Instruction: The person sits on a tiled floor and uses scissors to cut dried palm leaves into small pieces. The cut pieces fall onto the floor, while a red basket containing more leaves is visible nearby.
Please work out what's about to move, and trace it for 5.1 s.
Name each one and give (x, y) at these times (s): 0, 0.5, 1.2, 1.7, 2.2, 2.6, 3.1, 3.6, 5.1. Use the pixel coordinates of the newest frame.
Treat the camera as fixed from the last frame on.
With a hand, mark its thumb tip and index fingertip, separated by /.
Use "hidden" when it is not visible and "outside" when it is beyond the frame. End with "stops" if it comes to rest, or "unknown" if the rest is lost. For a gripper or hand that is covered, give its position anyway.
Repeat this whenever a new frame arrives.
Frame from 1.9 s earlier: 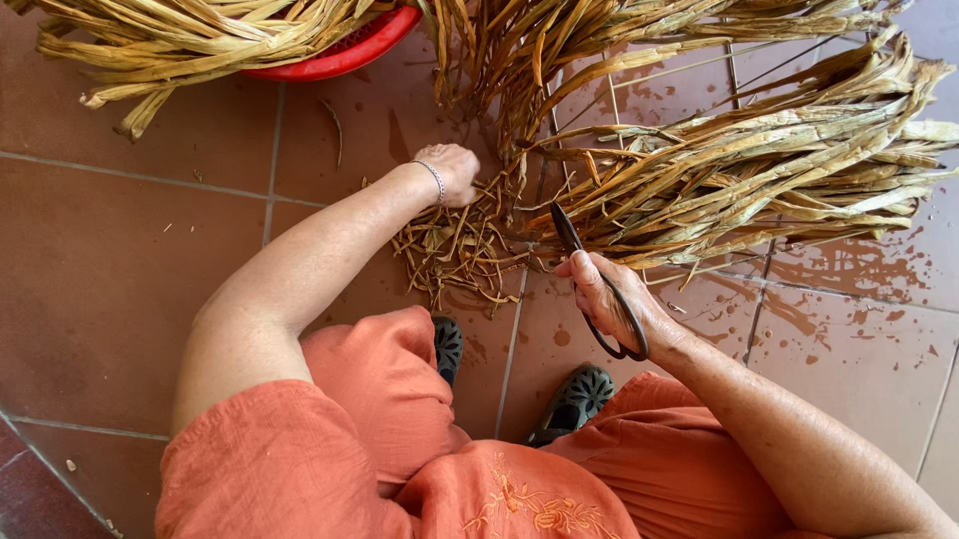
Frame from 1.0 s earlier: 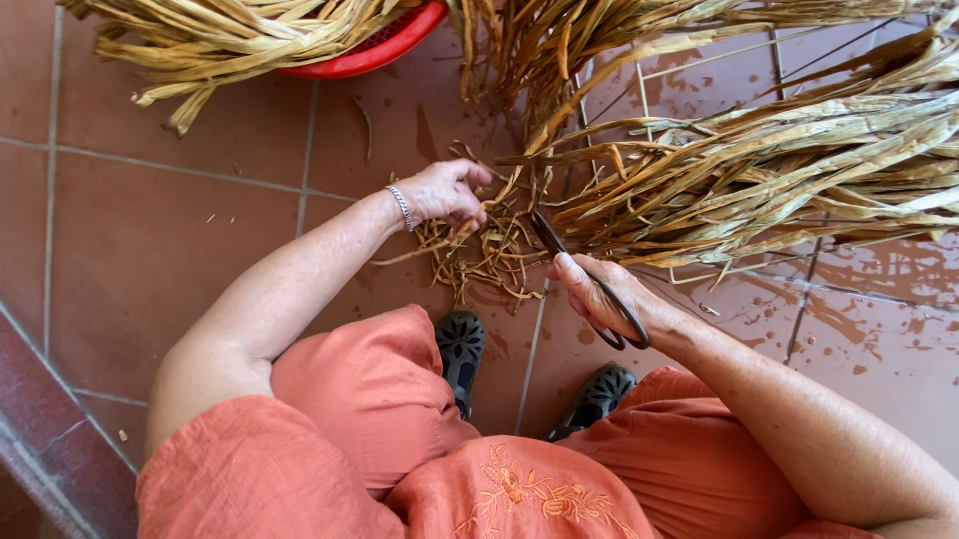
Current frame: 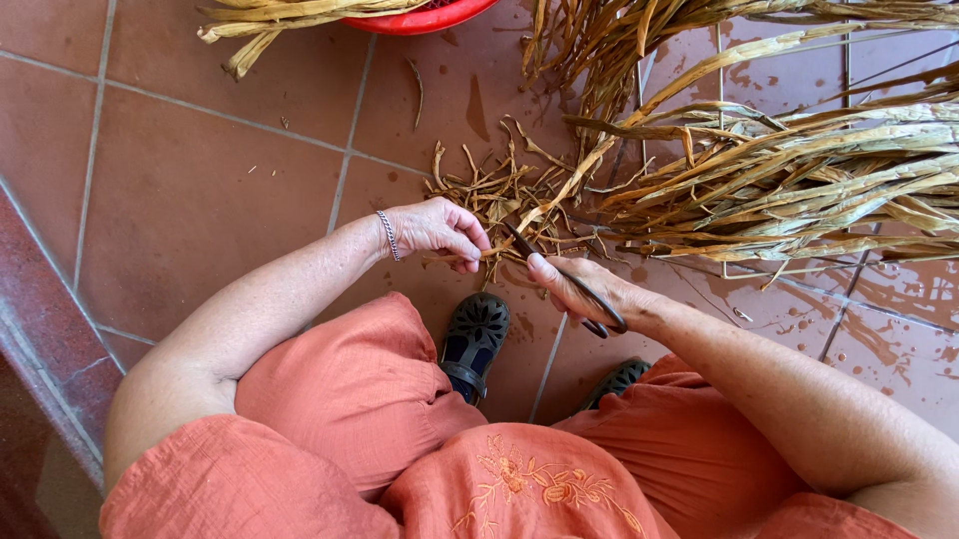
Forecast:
black metal scissors: (566, 281) (556, 301) (573, 307) (560, 294) (555, 288) (561, 304) (603, 300) (657, 216) (676, 101)
long pale dried palm leaf strip: (692, 75) (709, 62) (737, 39) outside outside (880, 72) (856, 77) stops
left hand: (475, 256)/(483, 251) (448, 226)/(454, 215) (654, 65)/(647, 53) outside unknown
right hand: (536, 258)/(540, 286) (521, 292)/(547, 304) (546, 318)/(583, 300) (538, 311)/(578, 296) (533, 309)/(574, 294) (541, 325)/(578, 302) (572, 309)/(609, 289) (639, 189)/(613, 199) (699, 41)/(633, 98)

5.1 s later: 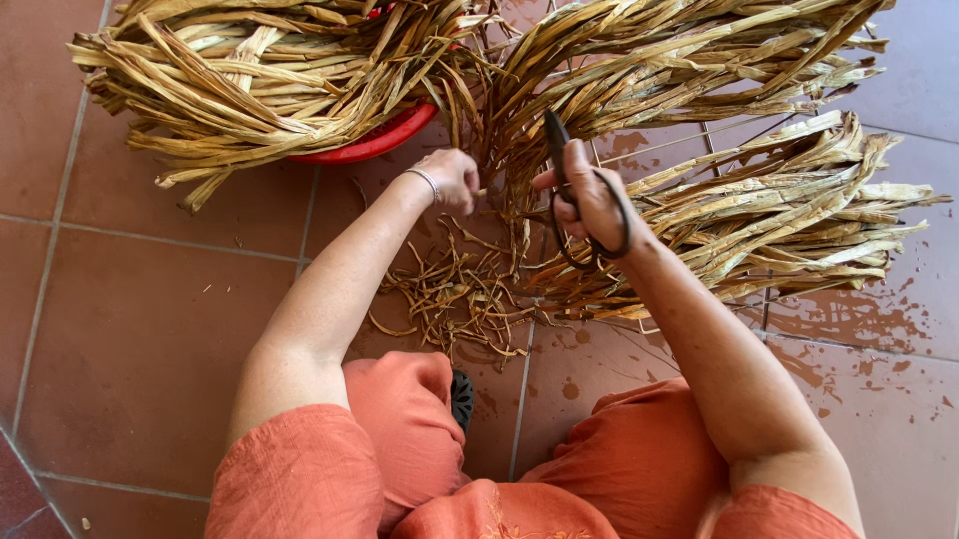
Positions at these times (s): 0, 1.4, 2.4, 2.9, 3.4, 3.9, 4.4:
black metal scissors: (577, 192) (560, 237) (631, 213) (639, 223) (643, 229) (603, 253) (569, 257)
left hand: (475, 203)/(474, 196) (502, 186)/(499, 194) (526, 180)/(549, 149) (554, 179)/(541, 146) (541, 170)/(533, 172) (497, 197)/(501, 168) (495, 199)/(494, 198)
right hand: (581, 147)/(544, 191) (540, 201)/(530, 238) (646, 165)/(592, 203) (650, 179)/(599, 214) (653, 188)/(604, 221) (593, 217)/(569, 254) (552, 222)/(538, 260)

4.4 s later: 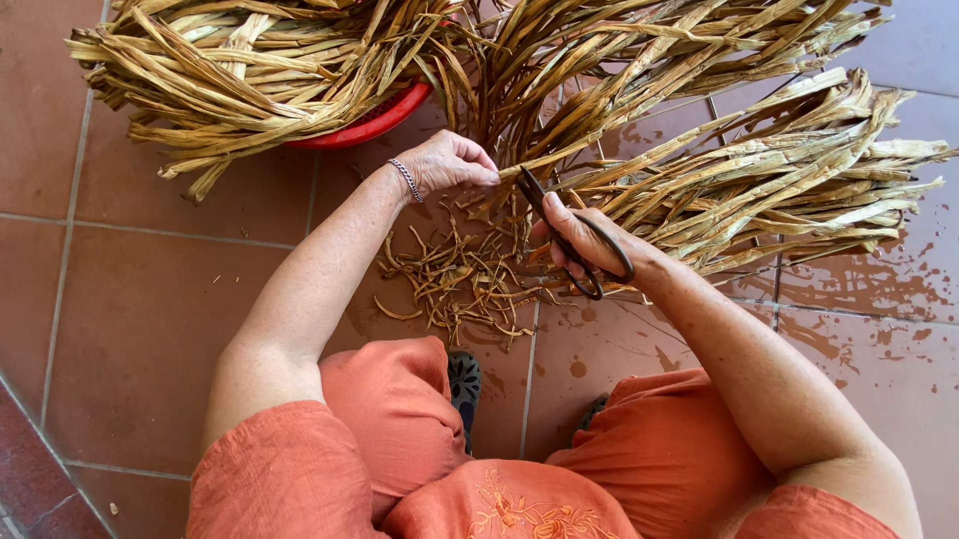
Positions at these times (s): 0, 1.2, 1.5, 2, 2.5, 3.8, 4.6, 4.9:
black metal scissors: (569, 232) (604, 224) (599, 228) (569, 226) (557, 231) (628, 207) (621, 219) (618, 221)
left hand: (495, 179)/(494, 178) (527, 170)/(522, 158) (514, 171)/(513, 164) (496, 156)/(494, 161) (489, 171)/(484, 169) (532, 163)/(529, 153) (543, 165)/(539, 160) (525, 159)/(522, 135)
right hand: (550, 197)/(540, 238) (606, 174)/(570, 223) (599, 178)/(564, 228) (555, 187)/(535, 229) (537, 196)/(527, 238) (618, 168)/(591, 200) (623, 175)/(584, 209) (624, 177)/(584, 214)

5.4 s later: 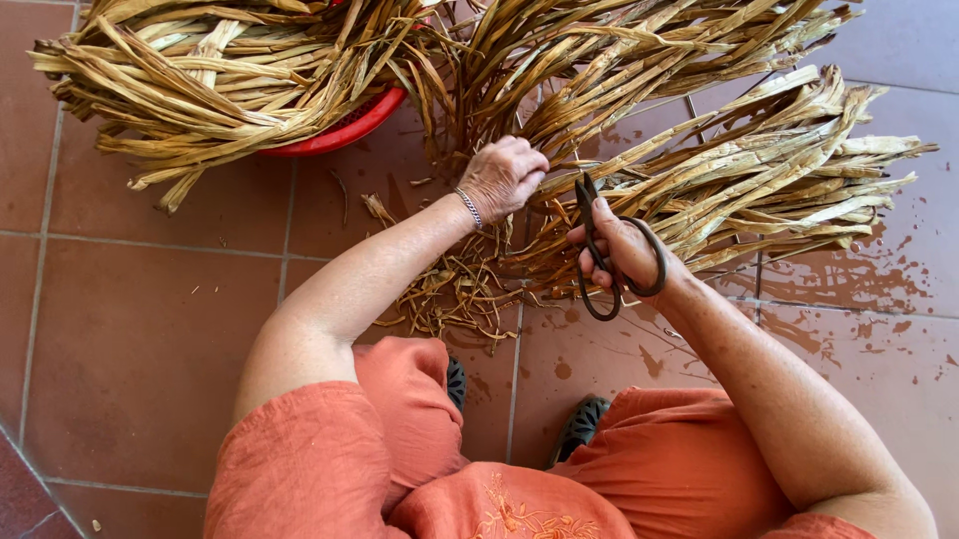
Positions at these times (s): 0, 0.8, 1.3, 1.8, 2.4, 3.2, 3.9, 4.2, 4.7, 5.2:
black metal scissors: (602, 244) (569, 252) (569, 246) (603, 239) (601, 241) (591, 224) (582, 213) (606, 211) (598, 223) (560, 228)
left hand: (539, 171)/(539, 165) (521, 183)/(521, 188) (514, 217)/(516, 214) (510, 175)/(522, 164) (534, 159)/(536, 153) (531, 163)/(527, 168) (521, 178)/(515, 188) (453, 213)/(444, 206) (522, 176)/(520, 171) (510, 180)/(506, 187)
right hand: (603, 198)/(574, 240) (561, 206)/(540, 255) (569, 197)/(543, 250) (614, 188)/(568, 234) (608, 194)/(568, 239) (596, 172)/(552, 219) (586, 162)/(552, 215) (611, 161)/(566, 206) (601, 173)/(560, 220) (549, 185)/(531, 236)

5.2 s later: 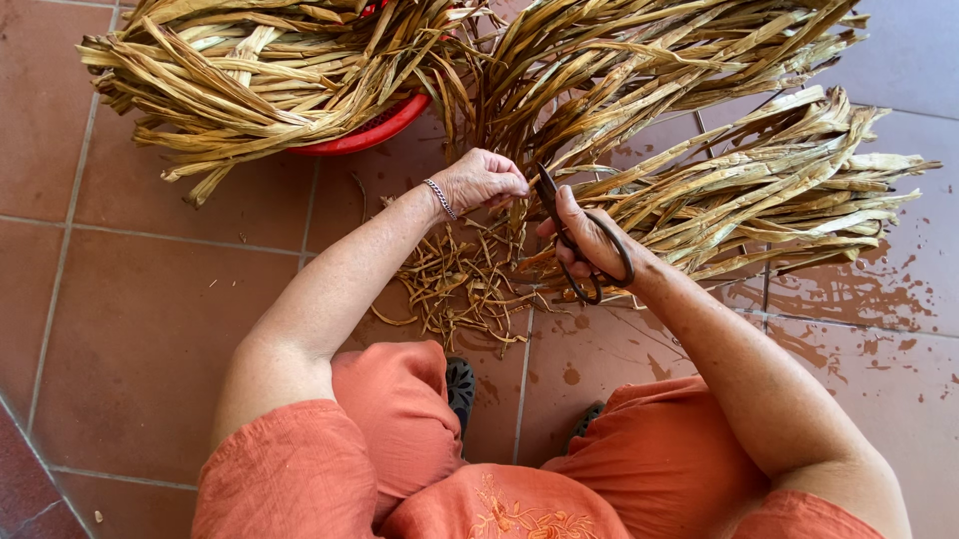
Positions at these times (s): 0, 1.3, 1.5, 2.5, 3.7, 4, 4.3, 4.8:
black metal scissors: (574, 234) (614, 228) (606, 226) (570, 245) (552, 237) (553, 237) (558, 251) (547, 243)
left hand: (525, 187)/(521, 194) (528, 171)/(524, 169) (506, 165)/(509, 165) (502, 194)/(501, 170) (501, 188)/(501, 179) (497, 187)/(498, 181) (482, 177)/(492, 181) (481, 199)/(489, 191)
right hand: (566, 190)/(545, 241) (619, 184)/(577, 224) (611, 182)/(571, 223) (556, 204)/(539, 249) (539, 187)/(522, 241) (535, 194)/(526, 245) (536, 214)/(533, 258) (531, 210)/(521, 247)

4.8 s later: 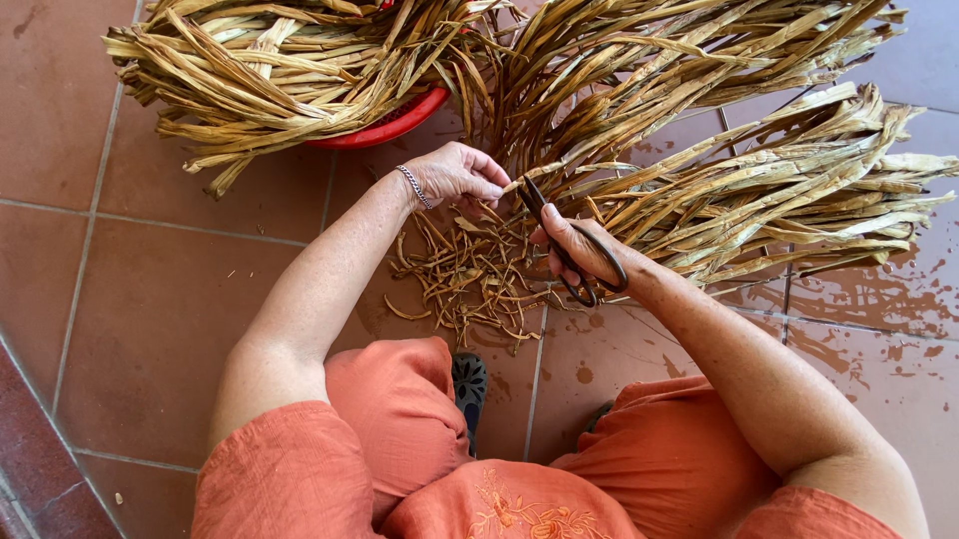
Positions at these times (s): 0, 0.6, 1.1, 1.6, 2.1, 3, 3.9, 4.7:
black metal scissors: (563, 240) (566, 245) (607, 258) (636, 220) (646, 242) (633, 235) (595, 245) (625, 256)
left hand: (498, 194)/(506, 186) (501, 220)/(507, 212) (545, 201)/(558, 168) (549, 216)/(576, 209) (584, 205)/(587, 194) (562, 185)/(567, 180) (550, 201)/(550, 205) (555, 184)/(561, 167)
right hand: (549, 206)/(536, 243) (549, 208)/(540, 257) (585, 225)/(575, 258) (640, 175)/(600, 205) (647, 202)/(613, 228) (634, 192)/(599, 220) (575, 213)/(563, 236) (616, 218)/(591, 249)

